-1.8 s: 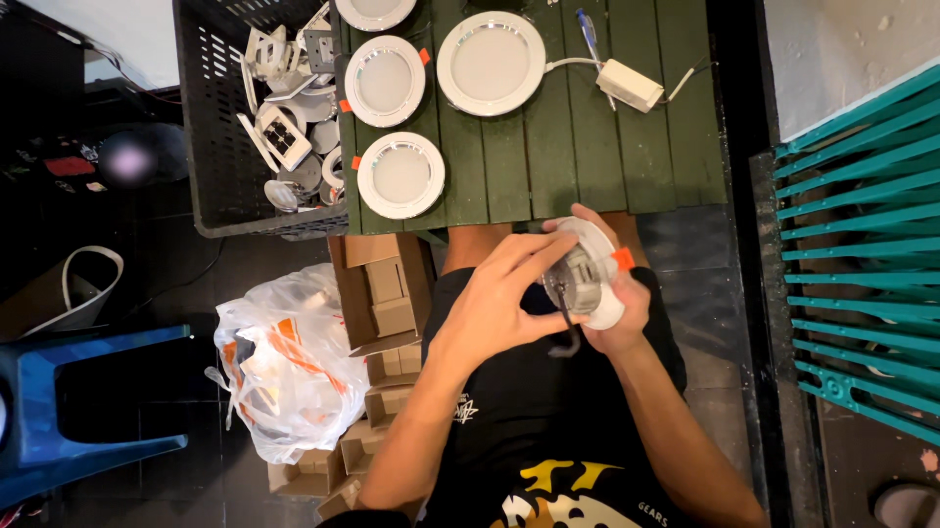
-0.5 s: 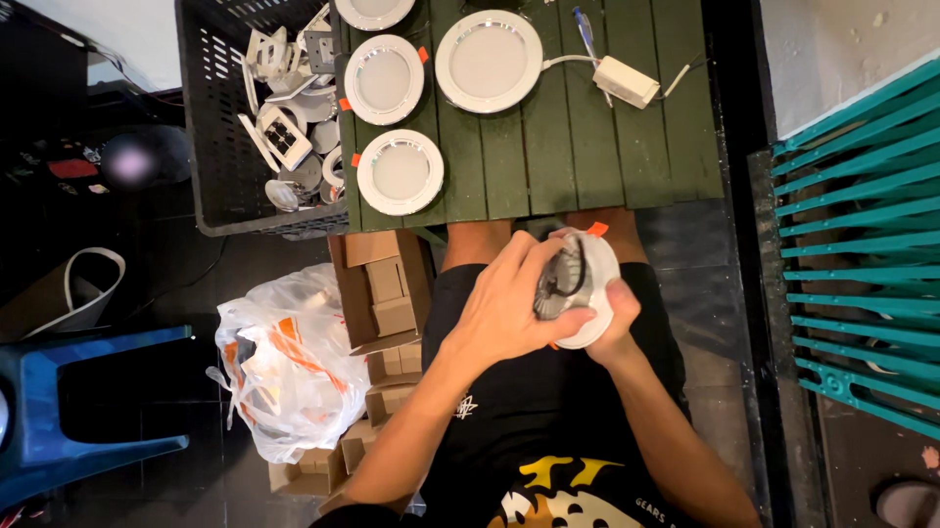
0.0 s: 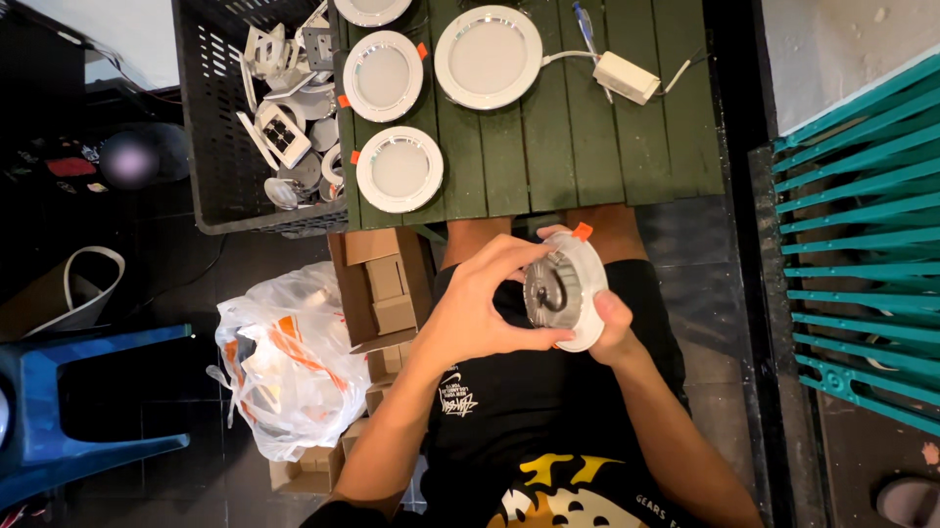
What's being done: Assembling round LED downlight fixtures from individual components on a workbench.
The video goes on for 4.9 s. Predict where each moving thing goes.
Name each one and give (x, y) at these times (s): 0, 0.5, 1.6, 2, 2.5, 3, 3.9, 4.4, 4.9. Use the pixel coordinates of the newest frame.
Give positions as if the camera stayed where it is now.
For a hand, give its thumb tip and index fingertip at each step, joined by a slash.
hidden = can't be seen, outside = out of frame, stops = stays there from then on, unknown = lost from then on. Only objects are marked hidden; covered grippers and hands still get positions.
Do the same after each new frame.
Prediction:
white round downlight with orange clips: (566, 290) (565, 293) (574, 297) (560, 302) (549, 301) (564, 300) (554, 309) (562, 305) (537, 297)
left hand: (569, 335)/(552, 248) (564, 343)/(555, 253) (584, 343)/(560, 256) (575, 345)/(549, 256) (560, 349)/(541, 260) (570, 333)/(551, 248) (551, 322)/(548, 276) (564, 320)/(548, 269) (513, 281)/(547, 255)
right hand: (598, 296)/(539, 228) (586, 323)/(546, 232) (619, 305)/(545, 241) (612, 301)/(535, 240) (563, 343)/(555, 235) (588, 329)/(573, 235) (554, 366)/(564, 250) (580, 333)/(562, 239) (523, 332)/(567, 240)

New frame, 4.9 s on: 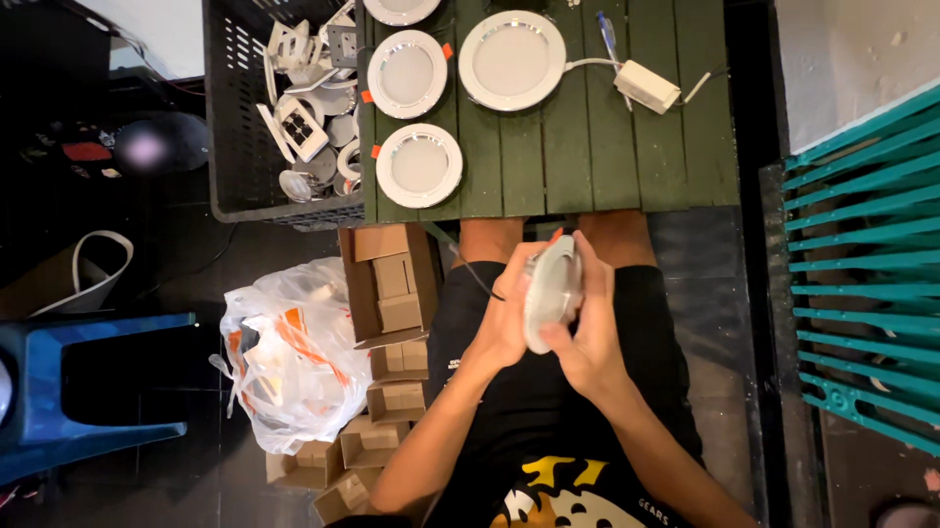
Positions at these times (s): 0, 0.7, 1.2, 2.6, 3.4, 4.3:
white round downlight with orange clips: (552, 293) (534, 302) (530, 303) (567, 311) (607, 455) (574, 467)
left hand: (531, 276)/(563, 254) (479, 273)/(529, 260) (474, 273)/(523, 258) (521, 346)/(525, 258) (487, 489)/(528, 476) (476, 517)/(488, 523)
right hand: (537, 328)/(583, 240) (520, 398)/(511, 326) (547, 368)/(543, 301) (579, 322)/(599, 281) (636, 454)/(660, 434) (645, 519)/(644, 519)

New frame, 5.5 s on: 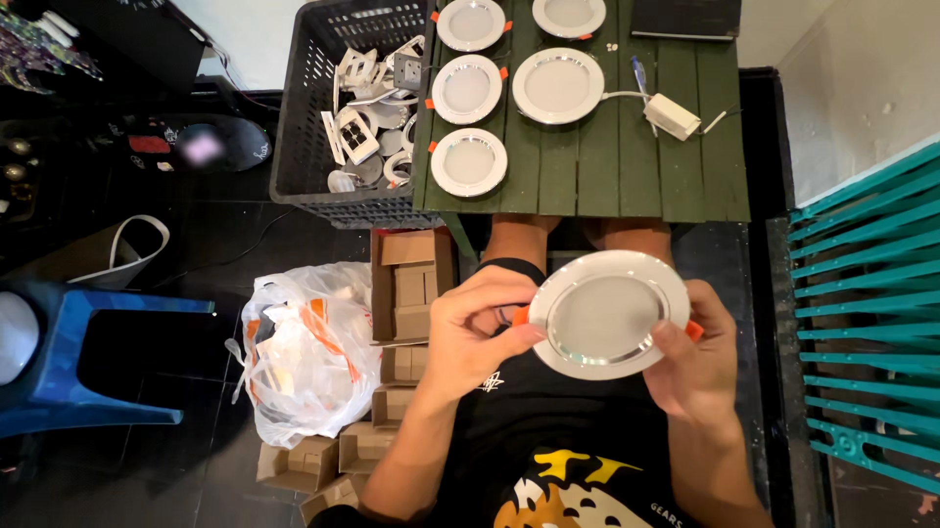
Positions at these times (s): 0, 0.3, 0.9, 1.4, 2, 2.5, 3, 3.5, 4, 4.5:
white round downlight with orange clips: (608, 314) (611, 305) (587, 248) (577, 174) (567, 163) (579, 167) stops
left hand: (548, 333)/(538, 294) (549, 317)/(542, 282) (534, 243)/(536, 236) (546, 180)/(535, 177) (557, 190)/(532, 165) (506, 249)/(501, 228) (501, 279)/(499, 269) (342, 143)/(341, 147) (338, 186)/(341, 182) (341, 185)/(345, 188)
right hand: (653, 324)/(662, 306) (664, 303)/(664, 284) (629, 235)/(621, 231) (609, 165)/(604, 166) (601, 154)/(604, 154) (624, 170)/(628, 158) (617, 288)/(620, 269) (618, 278)/(625, 268) (589, 274)/(595, 261) (629, 279)/(628, 272)

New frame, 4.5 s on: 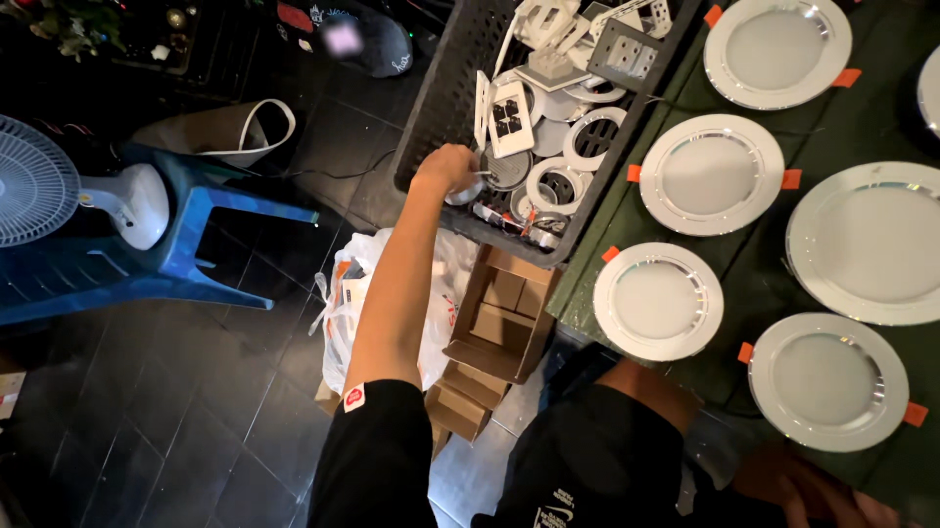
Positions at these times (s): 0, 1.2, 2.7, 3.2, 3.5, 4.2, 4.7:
gray housing with exposed LED board: (523, 226) (544, 224) (526, 200) (543, 197) (533, 171) outside hidden
left hand: (470, 177)/(474, 178) (519, 216)/(530, 220) (524, 206)/(536, 154) (545, 194)/(544, 157) (550, 179)/(547, 152) outside/(638, 495) outside
right hand: (795, 481)/(798, 471) (794, 478)/(803, 466) (797, 497)/(797, 477) (799, 493)/(800, 477) (801, 487)/(804, 475) outside/(794, 524) outside

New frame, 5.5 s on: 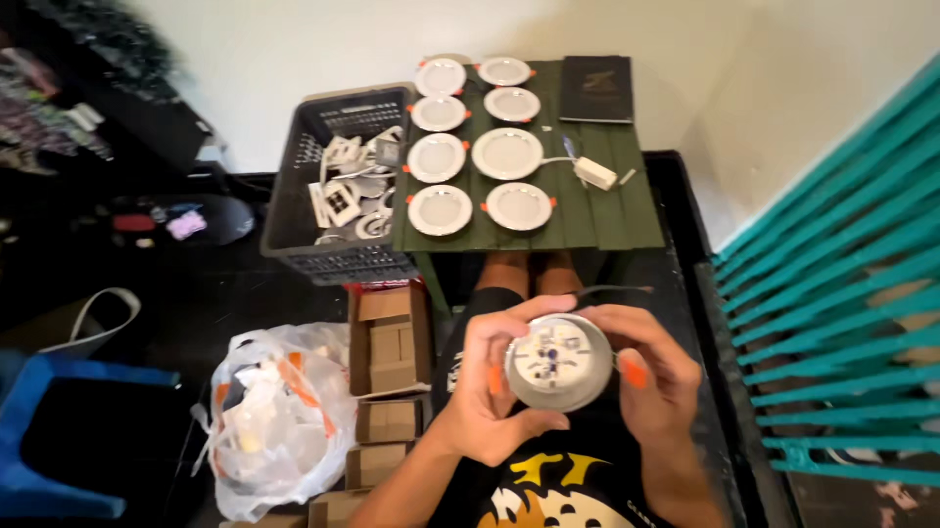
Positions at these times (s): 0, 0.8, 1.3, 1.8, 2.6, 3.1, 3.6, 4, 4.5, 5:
gray housing with exposed LED board: (558, 362) (561, 351) (556, 319) (557, 301) (534, 223) (527, 235) (519, 232) (524, 250) (522, 252) (534, 259)
left hand: (563, 419)/(527, 339) (568, 418)/(542, 299) (570, 380)/(534, 268) (567, 346)/(528, 254) (538, 251)/(504, 194) (526, 242)/(507, 208) (536, 233)/(508, 207) (537, 232)/(516, 215) (532, 234)/(518, 222) (552, 238)/(539, 233)
right hand: (627, 354)/(598, 326) (615, 371)/(606, 324) (586, 352)/(608, 297) (582, 331)/(602, 281) (565, 230)/(569, 205) (560, 234)/(558, 218) (572, 223)/(556, 217) (565, 237)/(569, 223) (563, 232)/(569, 223) (574, 212)/(578, 209)

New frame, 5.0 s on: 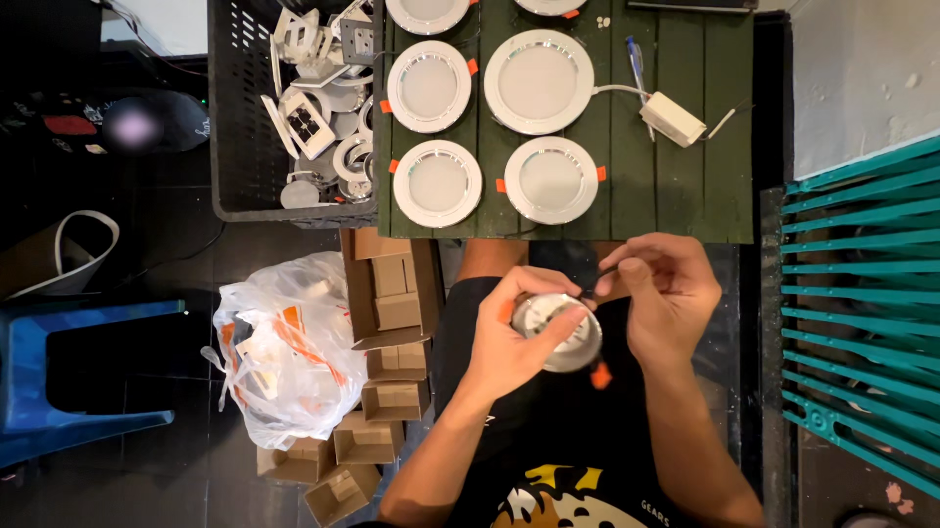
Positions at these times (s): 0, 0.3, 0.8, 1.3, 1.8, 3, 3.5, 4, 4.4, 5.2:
gray housing with exposed LED board: (558, 331) (566, 347) (558, 337) (558, 342) (545, 341) (535, 340) (532, 338) (522, 325) (525, 323) (520, 311)
left hand: (588, 312)/(568, 294) (577, 313)/(564, 304) (556, 292)/(559, 278) (546, 295)/(553, 282) (540, 293)/(547, 282) (544, 294)/(549, 284) (541, 291)/(546, 283) (539, 290)/(542, 285) (544, 294)/(547, 286) (542, 286)/(542, 280)
right hand: (624, 254)/(631, 240) (578, 264)/(594, 254) (558, 279)/(563, 273) (575, 285)/(577, 272) (585, 288)/(580, 283) (604, 289)/(605, 274) (595, 285)/(590, 281) (596, 293)/(588, 295) (590, 295)/(589, 290) (595, 291)/(590, 279)

